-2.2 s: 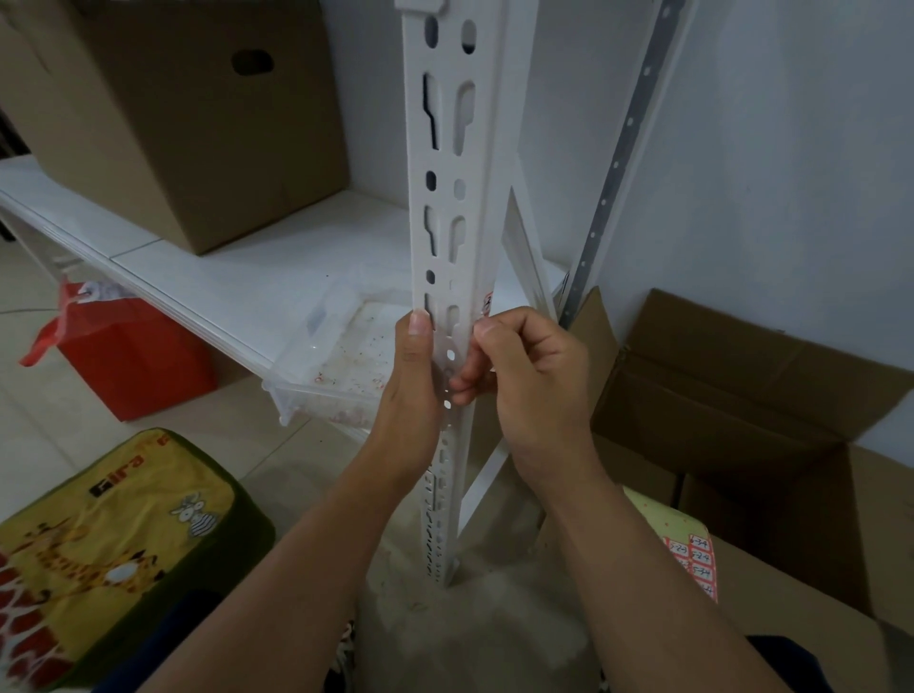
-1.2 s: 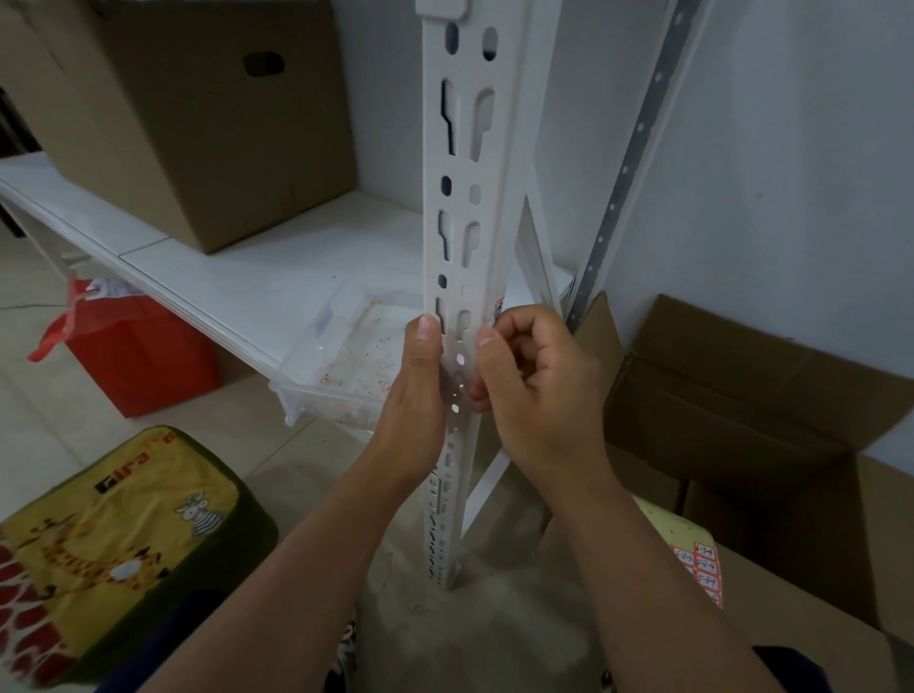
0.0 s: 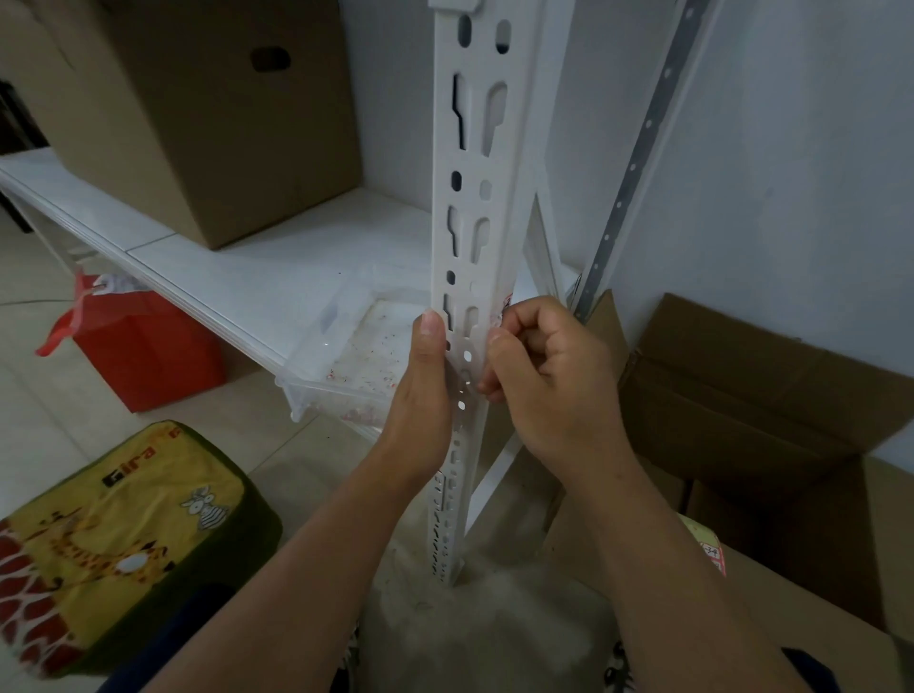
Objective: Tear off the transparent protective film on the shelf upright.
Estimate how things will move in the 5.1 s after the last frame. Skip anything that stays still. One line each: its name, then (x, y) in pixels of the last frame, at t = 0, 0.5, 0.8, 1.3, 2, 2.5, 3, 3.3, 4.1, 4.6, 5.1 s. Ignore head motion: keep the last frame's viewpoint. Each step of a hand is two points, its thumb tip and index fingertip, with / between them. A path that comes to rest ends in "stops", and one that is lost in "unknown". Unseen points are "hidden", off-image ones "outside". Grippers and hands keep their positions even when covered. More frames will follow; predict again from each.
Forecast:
tiny red and white sticker scrap: hidden hidden hidden hidden (526, 351) (544, 358) (546, 352) (531, 351) (515, 353) hidden hidden
left hand: (430, 313)/(514, 332) (431, 311)/(515, 318) (429, 307)/(514, 328) (431, 308)/(503, 305) (504, 356)/(506, 322) (538, 366)/(548, 345) (492, 335)/(501, 404) (389, 297)/(410, 330) (510, 358)/(524, 362) (380, 288)/(403, 364) (386, 352)/(383, 366)
right hand: (492, 324)/(487, 341) (486, 322)/(486, 337) (498, 321)/(489, 338) (483, 327)/(486, 339) (532, 352)/(524, 342) (534, 373)/(530, 349) (544, 357)/(519, 357) (535, 362)/(504, 367) (511, 365)/(501, 380) (540, 349)/(507, 383) (521, 354)/(501, 386)

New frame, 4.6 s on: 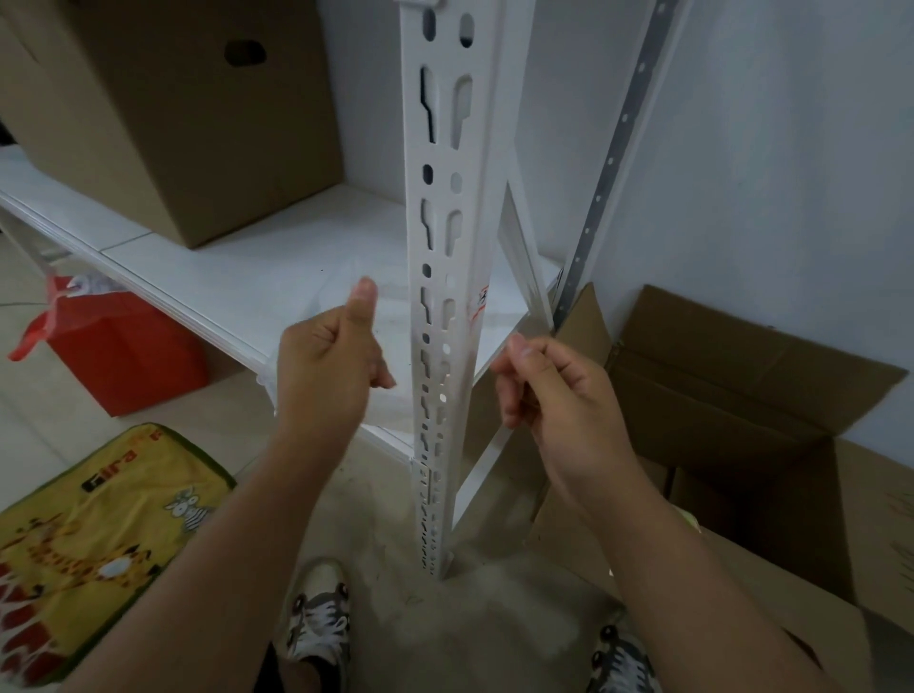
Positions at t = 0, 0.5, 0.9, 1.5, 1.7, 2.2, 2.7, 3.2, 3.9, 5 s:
left hand: (358, 282)/(383, 358) (369, 347)/(366, 362) (385, 326)/(402, 300) (472, 307)/(391, 238) (472, 306)/(387, 241) (464, 316)/(393, 238) (461, 327)/(403, 239) (465, 327)/(411, 234) (465, 325)/(413, 224) (466, 327)/(404, 239)
right hand: (516, 339)/(486, 374) (499, 346)/(481, 378) (506, 358)/(496, 361) (510, 369)/(487, 368) (506, 369)/(482, 372) (500, 349)/(485, 331) (478, 321)/(473, 319) (481, 319)/(478, 318) (480, 322)/(480, 321) (484, 315)/(477, 317)

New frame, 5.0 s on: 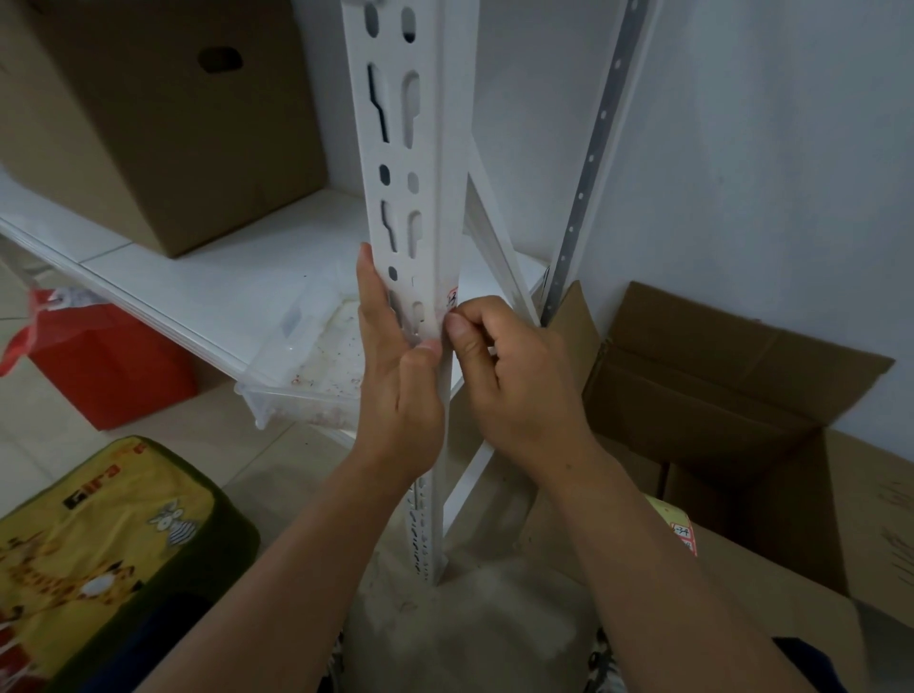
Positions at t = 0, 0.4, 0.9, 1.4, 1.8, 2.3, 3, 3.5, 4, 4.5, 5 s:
left hand: (436, 330)/(369, 242) (434, 330)/(372, 229) (433, 329)/(368, 234) (435, 329)/(366, 238) (430, 333)/(367, 242) (432, 325)/(361, 234) (437, 322)/(365, 226) (430, 338)/(371, 234) (439, 310)/(379, 226) (434, 332)/(382, 238) (431, 331)/(389, 226)
right hand: (455, 317)/(449, 319) (450, 314)/(448, 321) (454, 310)/(442, 318) (452, 306)/(440, 320) (446, 307)/(437, 322) (451, 306)/(437, 333) (449, 309)/(432, 335) (455, 311)/(445, 339) (448, 302)/(445, 313) (448, 307)/(435, 331) (445, 313)/(431, 335)

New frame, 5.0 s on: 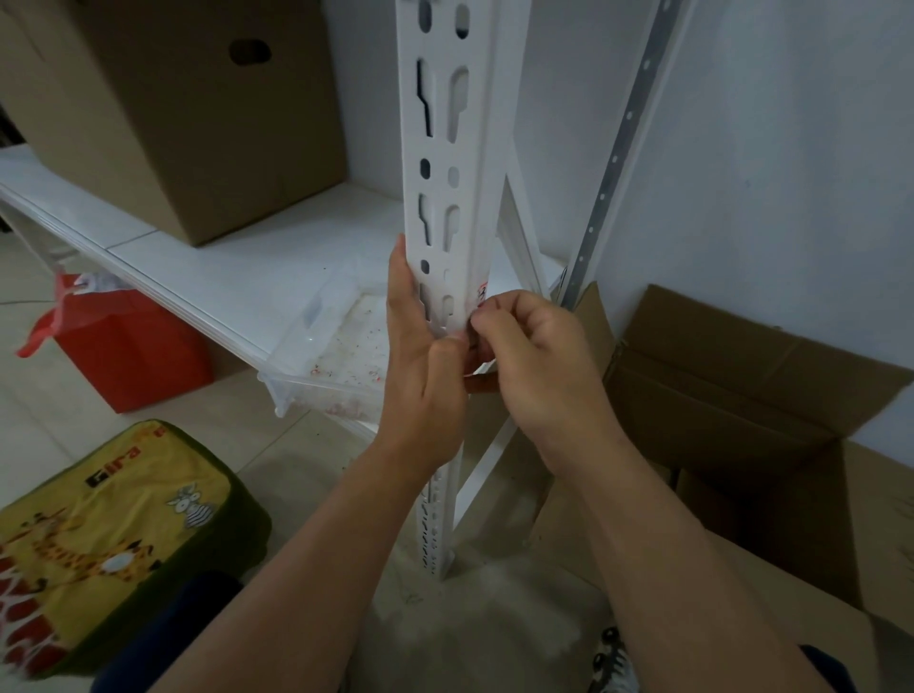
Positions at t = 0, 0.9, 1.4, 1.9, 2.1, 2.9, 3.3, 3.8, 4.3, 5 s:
tiny red and white sticker scrap: hidden (473, 336) (501, 323) (530, 337) (525, 342) hidden hidden hidden hidden hidden
left hand: (458, 325)/(422, 220) (456, 335)/(419, 224) (459, 328)/(406, 265) (514, 338)/(530, 335) (512, 339)/(527, 335) (522, 353)/(505, 425) (307, 274)/(333, 342) (365, 332)/(354, 364) (478, 306)/(407, 232) (474, 283)/(381, 234)
right hand: (473, 307)/(459, 329) (475, 328)/(464, 353) (501, 328)/(476, 334) (515, 338)/(516, 371) (522, 343)/(524, 367) (625, 415)/(584, 437) (590, 401)/(551, 406) (554, 353)/(539, 407) (509, 340)/(484, 332) (561, 388)/(527, 389)

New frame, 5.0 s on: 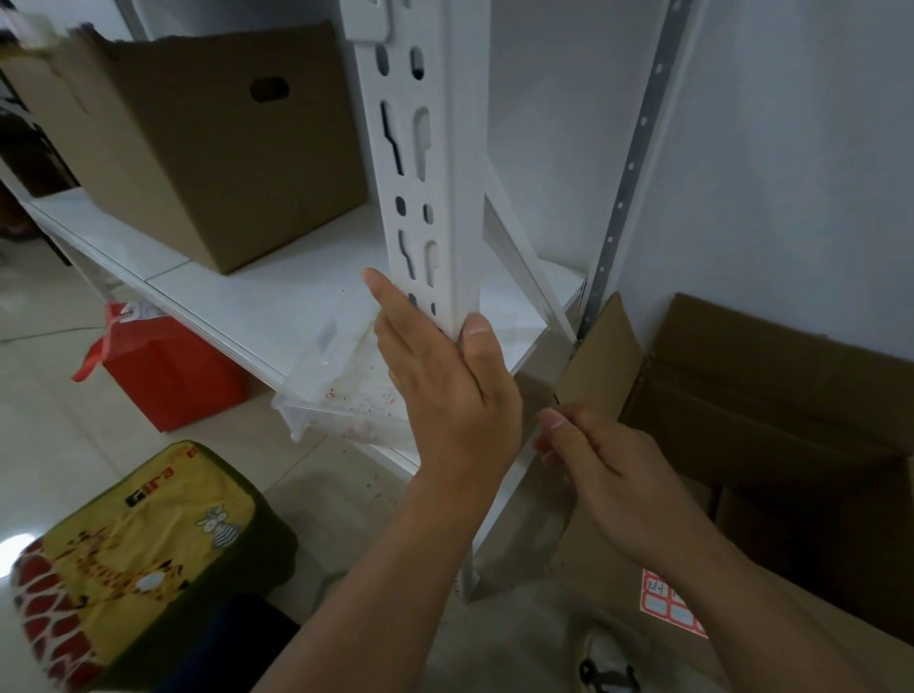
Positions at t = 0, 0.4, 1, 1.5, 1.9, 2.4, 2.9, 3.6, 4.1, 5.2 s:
left hand: (465, 313)/(369, 268) (467, 316)/(379, 261) (466, 315)/(395, 260) (469, 325)/(396, 259) (425, 339)/(431, 280) (414, 305)/(452, 301) (416, 310)/(450, 296) (423, 305)/(447, 305) (420, 302)/(446, 298) (425, 301)/(453, 296)
right hand: (559, 421)/(527, 419) (554, 423)/(523, 420) (562, 405)/(533, 422) (533, 360)/(521, 323) (484, 350)/(487, 312) (481, 333)/(479, 324) (480, 336)/(478, 331) (477, 346)/(479, 321) (476, 338)/(474, 329) (470, 342)/(480, 336)

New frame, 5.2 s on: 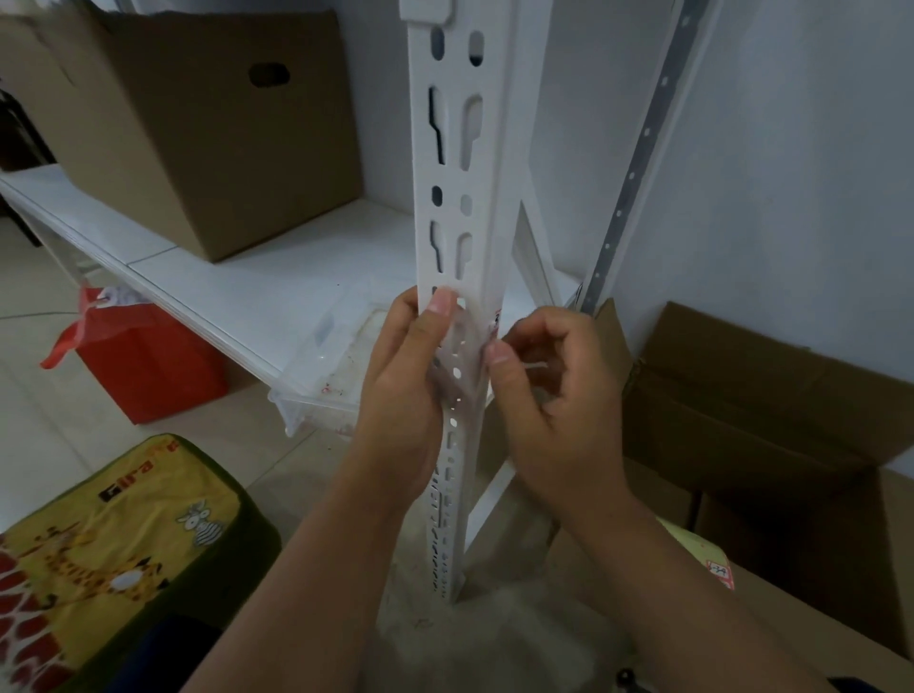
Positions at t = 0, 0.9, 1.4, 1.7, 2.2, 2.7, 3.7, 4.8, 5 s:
small red and white sticker scrap: (494, 327) (494, 327) (494, 327) (494, 328) (494, 328) (504, 340) (527, 367) hidden hidden
left hand: (451, 295)/(470, 292) (464, 303)/(476, 289) (458, 300)/(473, 292) (460, 301)/(474, 287) (458, 300)/(471, 288) (462, 300)/(477, 300) (522, 368)/(523, 352) (370, 313)/(348, 375) (392, 373)/(383, 365)
right hand: (492, 338)/(502, 333) (493, 334)/(491, 324) (488, 326)/(493, 331) (487, 324)/(494, 335) (482, 339)/(494, 327) (481, 323)/(485, 341) (563, 394)/(525, 377) (543, 374)/(508, 364) (532, 373)/(504, 365)

